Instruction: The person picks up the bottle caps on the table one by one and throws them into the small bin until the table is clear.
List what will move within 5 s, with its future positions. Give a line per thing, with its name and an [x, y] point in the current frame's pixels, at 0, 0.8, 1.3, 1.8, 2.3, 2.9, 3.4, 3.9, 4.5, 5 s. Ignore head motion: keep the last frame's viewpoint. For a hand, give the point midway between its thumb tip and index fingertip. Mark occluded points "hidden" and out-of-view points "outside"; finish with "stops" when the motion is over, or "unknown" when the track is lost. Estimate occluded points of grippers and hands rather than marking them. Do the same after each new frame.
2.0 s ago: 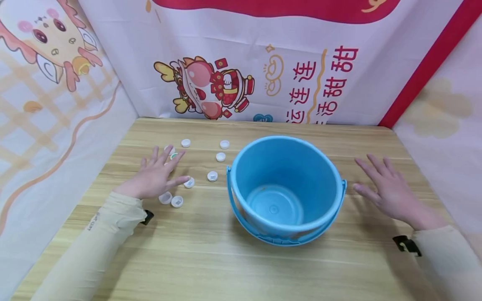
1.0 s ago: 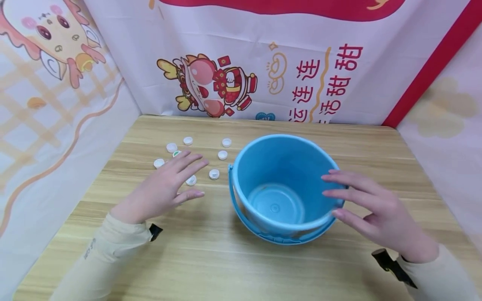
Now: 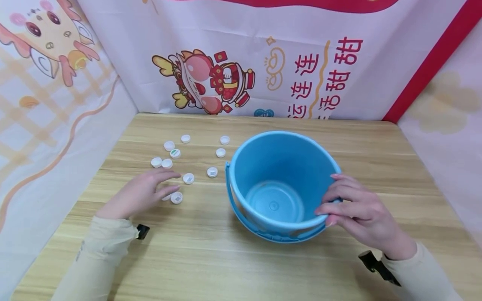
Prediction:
white bottle cap: [166, 197] [165, 193] [171, 182] [190, 162] [229, 143] [273, 127] [283, 132] [285, 152] [280, 191] [280, 191]
left hand: [177, 182] [164, 193] [171, 183] [189, 165] [228, 145] [273, 129] [283, 133] [286, 140] [247, 137] [202, 157]

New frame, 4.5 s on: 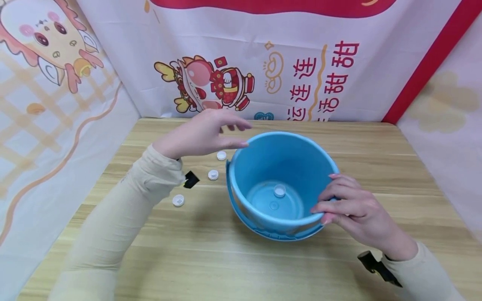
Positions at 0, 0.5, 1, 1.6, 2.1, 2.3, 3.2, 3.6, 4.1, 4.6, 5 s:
white bottle cap: [213, 175] [213, 175] [213, 175] [213, 175] [208, 166] [205, 156] [235, 136] [275, 134] [295, 150] [299, 153] [282, 216]
left hand: [246, 139] [203, 159] [208, 171] [213, 177] [209, 167] [206, 157] [238, 141] [277, 139] [296, 153] [301, 158] [299, 165]

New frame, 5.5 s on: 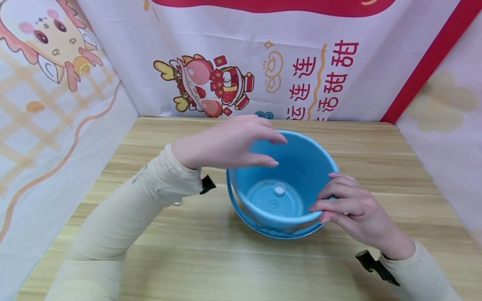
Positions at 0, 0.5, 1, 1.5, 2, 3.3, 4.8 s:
white bottle cap: [178, 202] [178, 202] [178, 202] [178, 202] [181, 197] [184, 192] [295, 129]
left hand: [275, 157] [223, 154] [190, 179] [179, 197] [180, 200] [183, 193] [295, 134]

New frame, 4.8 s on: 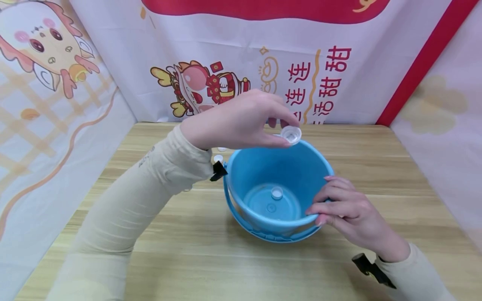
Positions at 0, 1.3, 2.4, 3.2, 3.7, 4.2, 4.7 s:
white bottle cap: [291, 135] [307, 155] [286, 192] stops
left hand: [291, 139] [310, 148] [245, 135] [186, 170] [186, 184] stops

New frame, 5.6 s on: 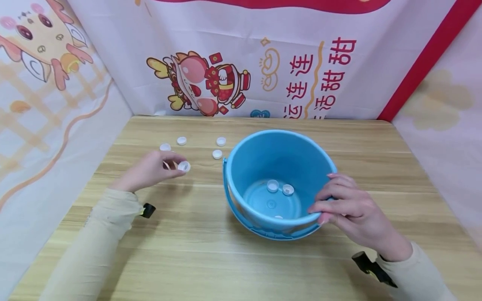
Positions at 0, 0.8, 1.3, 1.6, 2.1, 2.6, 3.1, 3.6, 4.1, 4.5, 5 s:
white bottle cap: [184, 167] [222, 143] [271, 130] [280, 137] [284, 140] [267, 212] stops
left hand: [183, 169] [221, 146] [271, 134] [281, 139] [286, 142] [281, 146] [245, 137] [185, 140] [156, 155] [154, 164] [153, 165]

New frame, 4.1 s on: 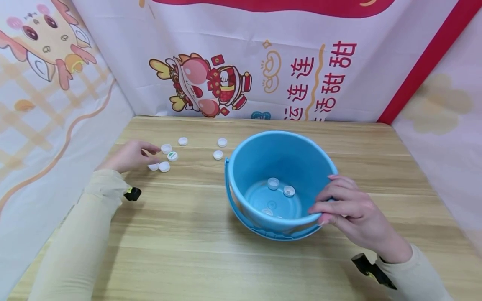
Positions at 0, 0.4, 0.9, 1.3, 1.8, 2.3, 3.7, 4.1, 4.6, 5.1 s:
white bottle cap: [154, 166] [154, 165] [153, 165] [154, 160] [165, 151] [193, 148] [275, 132] [281, 135] [285, 135] [273, 199]
left hand: [158, 155] [155, 164] [154, 165] [156, 162] [167, 152] [194, 149] [275, 134] [281, 137] [285, 138] [285, 148]

